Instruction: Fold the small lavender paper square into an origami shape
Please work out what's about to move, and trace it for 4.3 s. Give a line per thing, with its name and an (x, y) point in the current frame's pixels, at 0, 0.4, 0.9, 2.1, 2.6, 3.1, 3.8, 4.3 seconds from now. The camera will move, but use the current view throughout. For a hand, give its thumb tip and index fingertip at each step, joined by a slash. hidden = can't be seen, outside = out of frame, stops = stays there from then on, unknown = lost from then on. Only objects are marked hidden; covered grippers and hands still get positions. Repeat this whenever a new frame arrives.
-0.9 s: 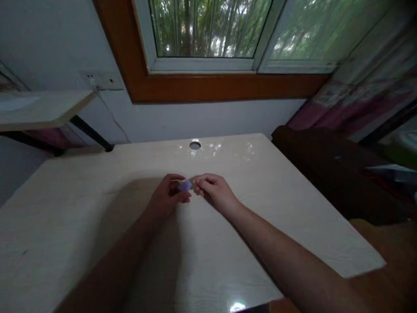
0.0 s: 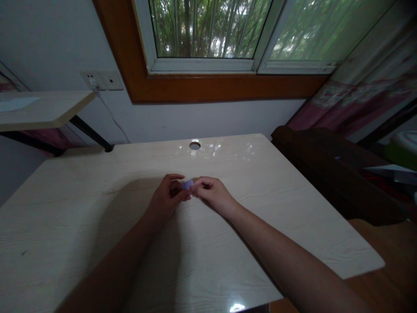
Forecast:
left hand: (189, 191)/(183, 179) (188, 192)/(184, 180) (188, 190)/(187, 185) (189, 189)/(187, 189) (185, 188)/(182, 193) (185, 188)/(182, 193) (185, 188)/(185, 190) (187, 188)/(187, 190)

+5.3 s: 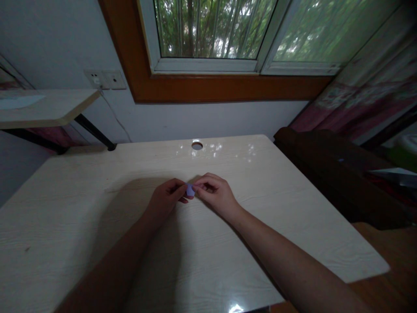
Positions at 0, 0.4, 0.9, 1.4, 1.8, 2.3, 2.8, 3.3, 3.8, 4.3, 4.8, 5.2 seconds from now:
left hand: (188, 186)/(188, 190) (187, 185)/(187, 190) (187, 185)/(186, 190) (189, 187)/(188, 190) (189, 186)/(189, 188) (192, 190)/(189, 194) (191, 189)/(188, 194) (192, 191)/(189, 197) (194, 193)/(191, 199) (193, 193)/(192, 202) stops

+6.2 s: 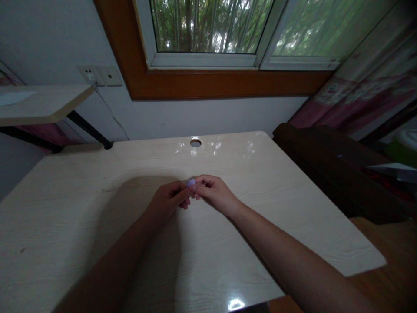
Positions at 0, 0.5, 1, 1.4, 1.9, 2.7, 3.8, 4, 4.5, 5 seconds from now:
small lavender folded paper: (191, 184) (192, 185) (191, 192) (192, 191) (190, 198) (188, 187) (189, 184) stops
left hand: (191, 190)/(188, 198) (192, 193)/(190, 200) (189, 189)/(187, 200) (189, 189)/(188, 200) (191, 194)/(187, 203) (187, 185)/(185, 193) (187, 186)/(185, 192) (186, 185)/(185, 192) (187, 187)/(185, 193) (182, 181)/(186, 194)
right hand: (191, 187)/(190, 187) (192, 187)/(192, 190) (189, 194)/(192, 197) (190, 193)/(193, 186) (189, 202)/(192, 186) (189, 191)/(189, 197) (189, 190)/(190, 196) stops

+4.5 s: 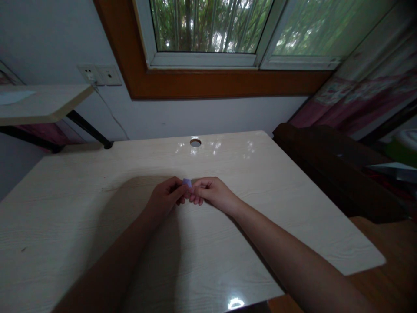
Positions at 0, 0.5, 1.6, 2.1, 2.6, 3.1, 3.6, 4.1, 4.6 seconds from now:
right hand: (189, 189)/(191, 196) (189, 188)/(192, 194) (191, 186)/(191, 189) (190, 190)/(189, 193) (193, 185)/(191, 188) (191, 188)/(191, 192) (193, 186)/(194, 189) stops

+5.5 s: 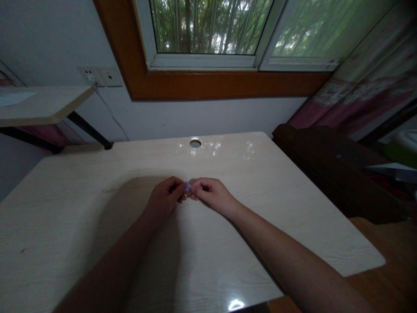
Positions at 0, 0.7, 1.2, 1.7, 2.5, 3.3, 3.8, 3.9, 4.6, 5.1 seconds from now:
right hand: (191, 189)/(190, 194) (193, 186)/(190, 190) (192, 191)/(190, 196) (193, 191)/(190, 195) (192, 187)/(190, 189) (190, 198)/(189, 198) (191, 187)/(191, 189) stops

